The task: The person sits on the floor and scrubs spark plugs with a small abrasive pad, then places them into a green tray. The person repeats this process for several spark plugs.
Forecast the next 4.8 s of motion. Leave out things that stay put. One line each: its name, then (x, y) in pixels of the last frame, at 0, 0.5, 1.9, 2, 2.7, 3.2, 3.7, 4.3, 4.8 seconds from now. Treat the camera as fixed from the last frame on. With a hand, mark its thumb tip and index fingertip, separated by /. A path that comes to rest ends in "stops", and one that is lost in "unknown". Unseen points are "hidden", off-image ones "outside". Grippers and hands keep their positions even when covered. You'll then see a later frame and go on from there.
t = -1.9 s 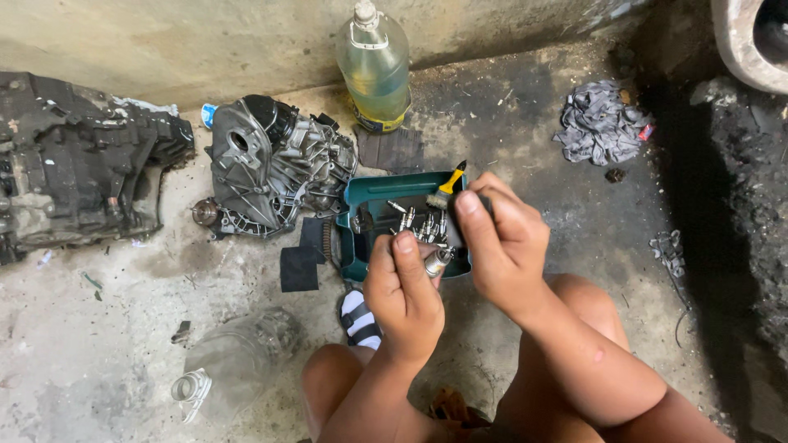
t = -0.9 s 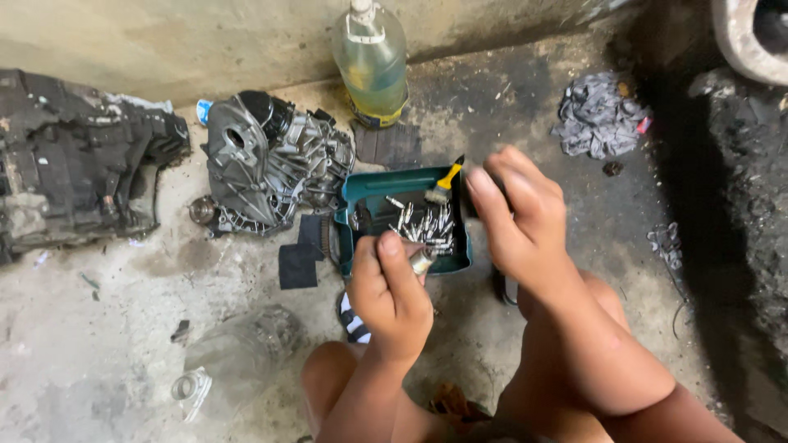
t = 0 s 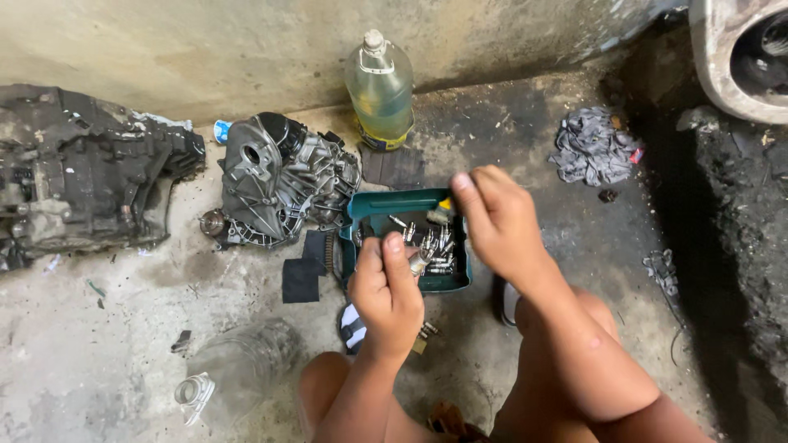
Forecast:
spark plug: (416, 263) (387, 256) (367, 205) (373, 215) (372, 239) (386, 245) (384, 251) (371, 251) (373, 254)
small dark abrasive pad: (460, 242) (465, 232) (392, 162) (398, 182) (382, 228) (397, 229) (412, 230) (389, 252) (383, 259)
left hand: (395, 239)/(407, 254) (369, 240)/(385, 250) (364, 212)/(376, 197) (368, 217)/(379, 215) (365, 238)/(371, 242) (372, 244)/(381, 246) (371, 247)/(381, 248) (360, 247)/(370, 248) (364, 249)/(372, 251)
right hand: (456, 180)/(470, 202) (465, 222)/(474, 236) (399, 175)/(392, 153) (406, 192)/(398, 170) (411, 231)/(387, 218) (431, 218)/(405, 202) (440, 220)/(415, 202) (428, 242)/(393, 223) (426, 258)/(392, 235)

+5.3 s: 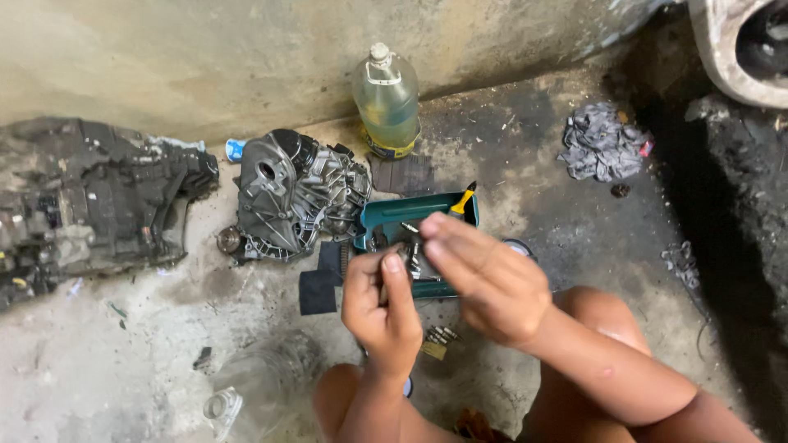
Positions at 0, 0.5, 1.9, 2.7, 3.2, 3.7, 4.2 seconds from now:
small dark abrasive pad: (425, 256) (412, 249) (407, 221) (423, 214) (424, 212) (424, 213) (426, 219)
left hand: (393, 264)/(399, 259) (385, 260)/(390, 269) (375, 249)/(380, 263) (383, 241)/(390, 255) (380, 243)/(388, 260) (383, 249)/(388, 265) (389, 256)/(392, 268)
right hand: (451, 248)/(429, 228) (457, 257)/(422, 228) (447, 248)/(413, 207) (451, 247)/(428, 202) (452, 242)/(429, 204) (452, 245)/(427, 199) (458, 249)/(434, 209)

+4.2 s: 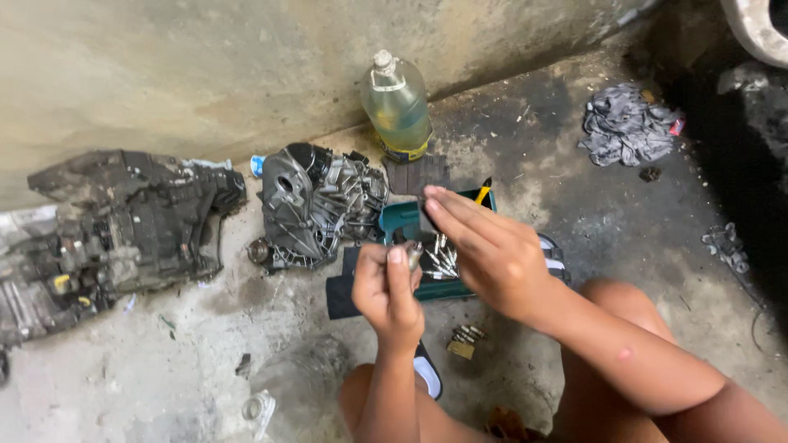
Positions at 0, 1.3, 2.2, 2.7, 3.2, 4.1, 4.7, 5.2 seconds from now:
spark plug: (411, 253) (396, 272) (408, 272) (410, 278) (396, 273) hidden hidden hidden
small dark abrasive pad: (426, 218) (426, 222) (428, 270) (433, 255) (429, 212) (477, 170) (543, 282) (524, 359)
left hand: (398, 256)/(401, 268) (379, 265)/(386, 276) (397, 267)/(397, 283) (389, 269)/(392, 280) (373, 257)/(382, 271) (432, 296)/(431, 291) (465, 330)/(452, 327) (479, 377)/(473, 372)
right hand: (462, 246)/(431, 208) (464, 264)/(433, 214) (475, 260)/(439, 236) (472, 264)/(437, 225) (457, 245)/(428, 209) (496, 177)/(481, 162) (559, 284)/(546, 269) (527, 362)/(518, 351)

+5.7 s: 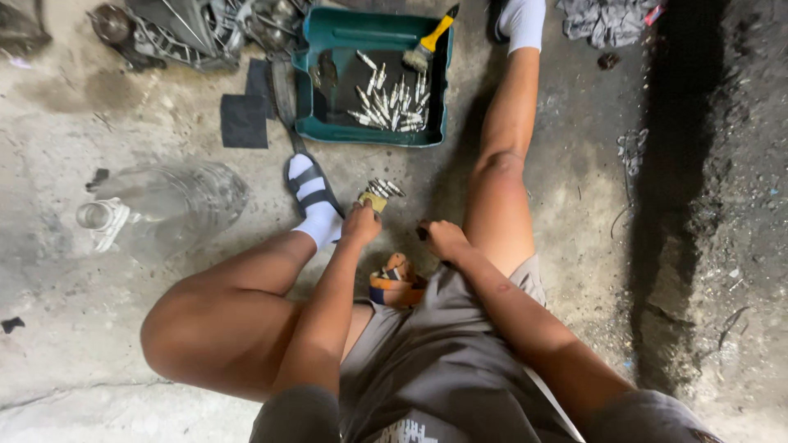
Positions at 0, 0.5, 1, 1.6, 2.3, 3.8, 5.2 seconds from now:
small dark abrasive pad: (422, 231) (422, 240) (428, 244) (427, 243) (425, 233) (431, 210) (434, 260)
spark plug: hidden hidden hidden hidden hidden (387, 213) (352, 261)
left hand: (383, 212)/(372, 199) (383, 192)/(381, 183) (382, 187)/(382, 169) (389, 188)/(382, 172) (394, 193)/(387, 179) (385, 233)/(384, 195) (358, 278)/(359, 240)
right hand: (425, 237)/(416, 226) (428, 245)/(418, 237) (433, 250)/(432, 249) (433, 248)/(429, 245) (423, 234)/(420, 231) (439, 203)/(432, 197) (429, 263)/(434, 243)

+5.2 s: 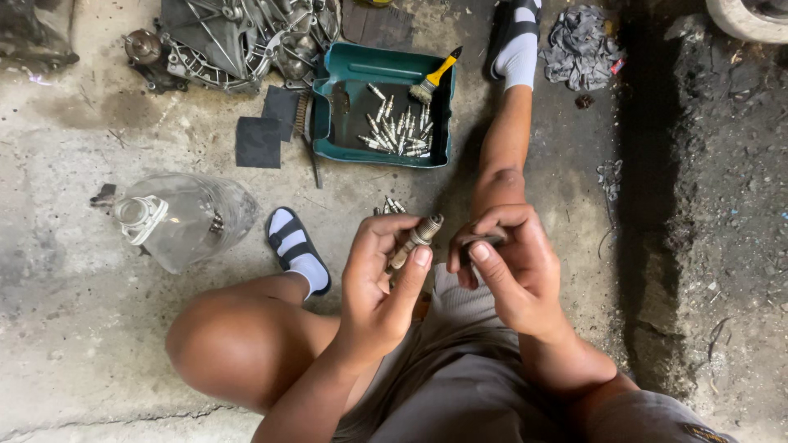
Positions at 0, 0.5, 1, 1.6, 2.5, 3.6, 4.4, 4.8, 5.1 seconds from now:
small dark abrasive pad: (481, 246) (484, 247) (486, 242) (481, 258) (486, 241) (491, 246) (480, 238) (461, 234) (469, 222)
spark plug: (416, 241) (419, 256) (420, 274) (415, 285) (411, 261) (407, 264) (403, 267) (401, 267) (395, 274)
left hand: (424, 255)/(421, 224) (425, 260)/(428, 236) (441, 267)/(435, 255) (438, 273)/(434, 275) (426, 258)/(425, 259) (425, 256)/(423, 263) (417, 262)/(415, 268) (412, 264)/(413, 266) (406, 268)/(406, 268)
right hand: (477, 249)/(481, 231) (472, 250)/(466, 243) (457, 213)/(468, 222) (451, 231)/(461, 237) (452, 212)/(464, 238) (455, 212)/(469, 246) (443, 212)/(461, 247) (440, 214)/(457, 240) (444, 211)/(465, 240)

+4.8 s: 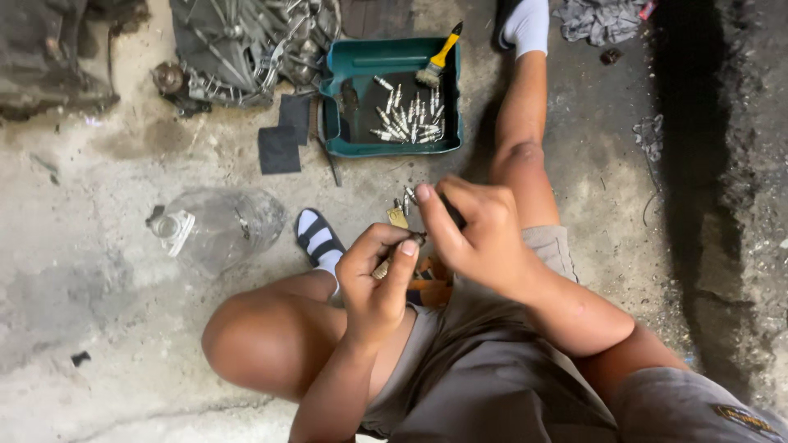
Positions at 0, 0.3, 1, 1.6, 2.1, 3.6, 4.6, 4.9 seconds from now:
small dark abrasive pad: (452, 212) (457, 199) (436, 218) (441, 202) (437, 197) (438, 234) (422, 236) (413, 250)
spark plug: (400, 251) (396, 258) (385, 257) (389, 252) (385, 242) (390, 224) (399, 235) (392, 237)
left hand: (410, 247)/(413, 249) (405, 252)/(407, 251) (393, 247)/(398, 249) (397, 244)/(401, 241) (391, 235)/(395, 235) (385, 236)/(391, 212) (393, 245)/(392, 232) (390, 248)/(387, 236)
right hand: (427, 194)/(450, 219) (429, 190)/(456, 217) (413, 197)/(437, 220) (410, 197)/(433, 217) (415, 192)/(434, 213) (421, 218)/(432, 240) (426, 189)/(427, 209) (421, 205)/(419, 207)

